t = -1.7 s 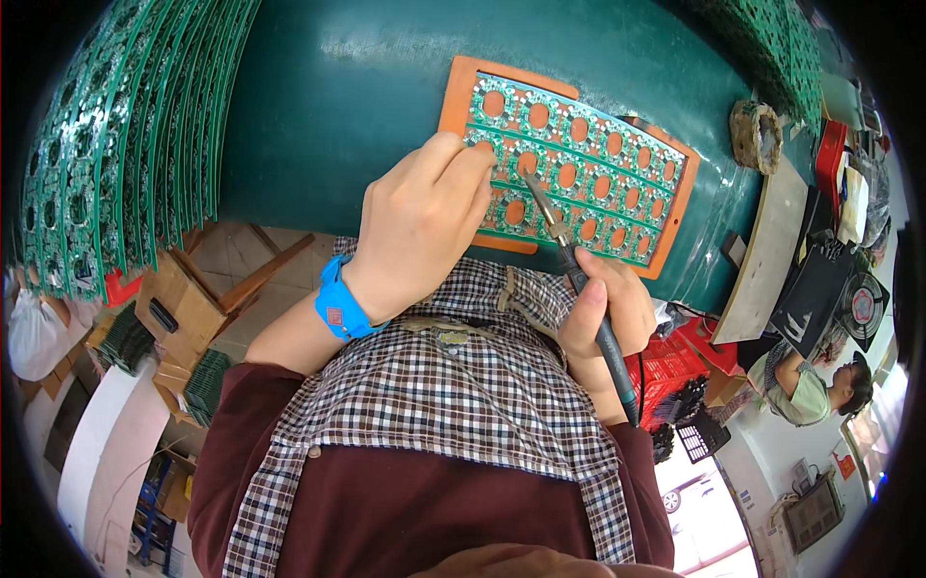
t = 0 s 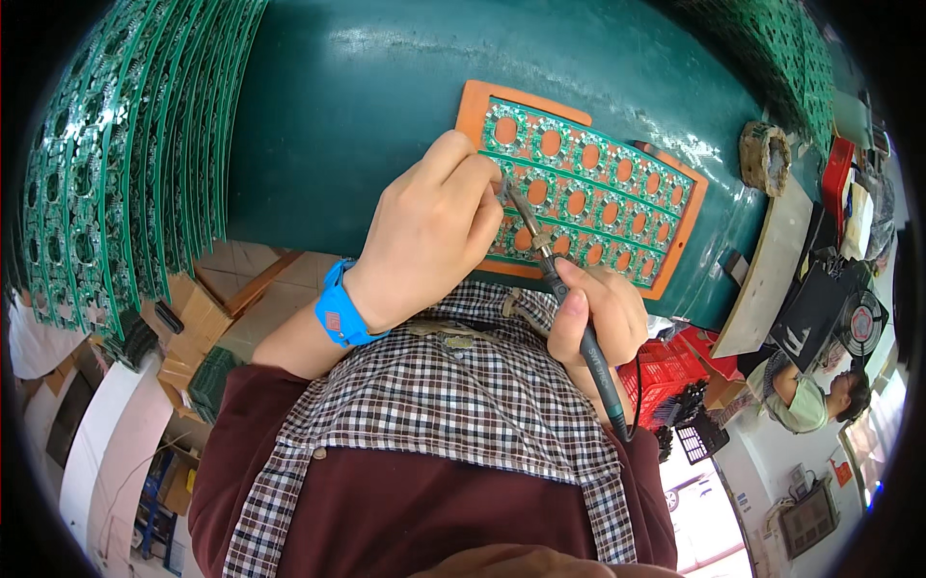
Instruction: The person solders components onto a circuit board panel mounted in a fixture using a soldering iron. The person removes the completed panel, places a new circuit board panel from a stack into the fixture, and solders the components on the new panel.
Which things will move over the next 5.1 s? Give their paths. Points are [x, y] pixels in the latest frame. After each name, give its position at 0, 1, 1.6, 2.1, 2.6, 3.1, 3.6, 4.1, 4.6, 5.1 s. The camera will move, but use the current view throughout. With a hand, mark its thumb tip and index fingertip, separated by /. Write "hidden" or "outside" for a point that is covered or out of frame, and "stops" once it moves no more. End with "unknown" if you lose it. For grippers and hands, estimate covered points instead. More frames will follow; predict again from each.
soldering iron: [563, 295] [546, 314] [569, 293] [558, 284] [556, 253] [553, 295] [631, 289] [725, 245] [816, 103] [833, 137]
green circuit board panel: [583, 195] [583, 195] [583, 195] [583, 195] [583, 195] [583, 195] [583, 195] [583, 195] [585, 199] [60, 138]
short piece of solder wire: hidden hidden [472, 178] [489, 179] [495, 139] [434, 157] [470, 180] hidden hidden hidden
left hand: [484, 192]/[486, 183] [462, 215]/[467, 205] [459, 190]/[458, 180] [469, 180]/[471, 171] [484, 144]/[478, 139] [427, 154]/[432, 139] [468, 158]/[456, 156] [489, 163]/[473, 169] [457, 170]/[441, 131] [114, 200]/[94, 214]
right hand: [571, 285]/[566, 263] [543, 300]/[543, 278] [568, 286]/[569, 263] [557, 269]/[559, 249] [551, 233]/[555, 212] [559, 291]/[555, 266] [645, 294]/[643, 270] [735, 208]/[761, 201] [821, 117]/[832, 106] [826, 101]/[840, 110]

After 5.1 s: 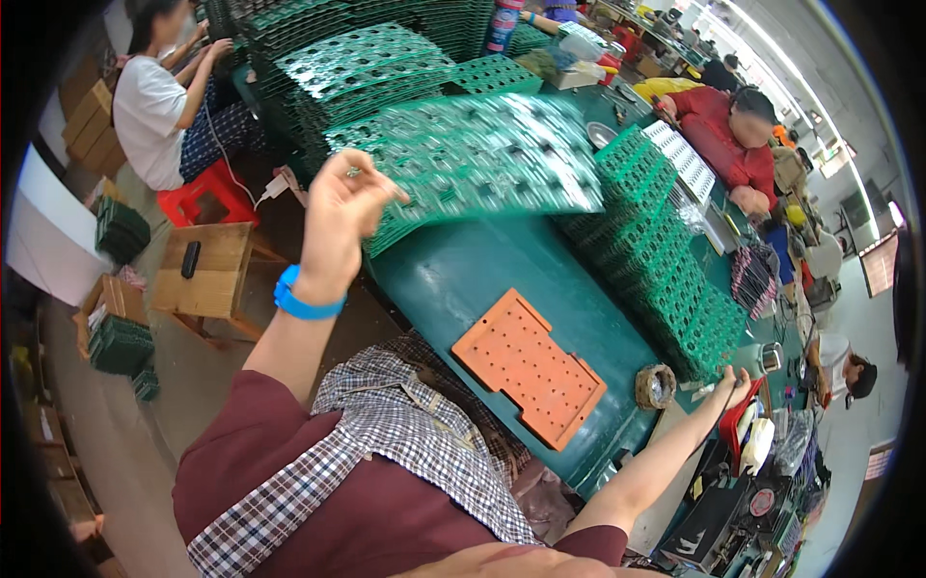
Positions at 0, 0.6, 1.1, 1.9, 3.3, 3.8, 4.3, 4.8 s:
soldering iron: [731, 390] [711, 413] [583, 408] [572, 432] [604, 400] [601, 407] [589, 433] [610, 550]
green circuit board panel: [470, 156] [413, 145] [429, 155] stops
green circuit board panel: [713, 332] [666, 362] [546, 344] [533, 366] [543, 366] [550, 362] [553, 370] [558, 372]
left hand: [391, 188]/[377, 173] [360, 167]/[345, 166] [365, 166]/[350, 167] [451, 287]/[445, 268] [483, 380]/[511, 358] [477, 375]/[505, 354] [463, 380]/[489, 367] [462, 311]/[467, 305]
right hand: [729, 366]/[741, 368] [711, 377]/[727, 372] [568, 416]/[566, 409] [560, 434]/[555, 426] [588, 411]/[597, 391] [583, 424]/[588, 402] [580, 443]/[590, 430] [629, 534]/[628, 545]

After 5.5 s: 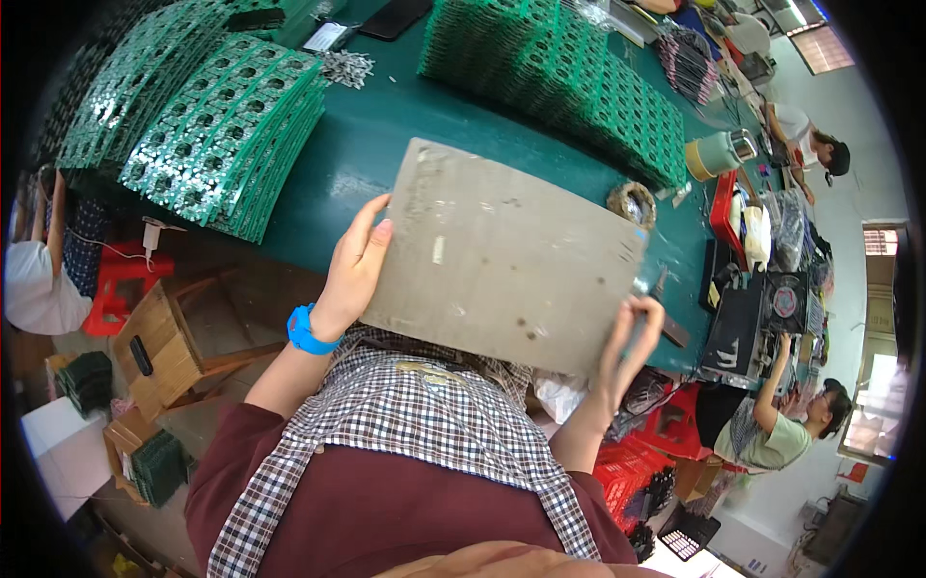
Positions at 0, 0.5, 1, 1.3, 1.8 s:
soldering iron: [637, 329] [607, 279] [662, 463] [655, 432] [660, 396]
flat gray metal plate: [503, 260] [490, 255] [648, 349] [659, 333] [672, 287]
left hand: [388, 223]/[398, 202] [383, 231]/[374, 202] [373, 216]/[377, 228] [354, 183]/[369, 186] outside
right hand: [629, 304]/[635, 302] [589, 273]/[597, 266] [661, 436]/[671, 442] [656, 405]/[666, 415] [670, 373]/[677, 377]

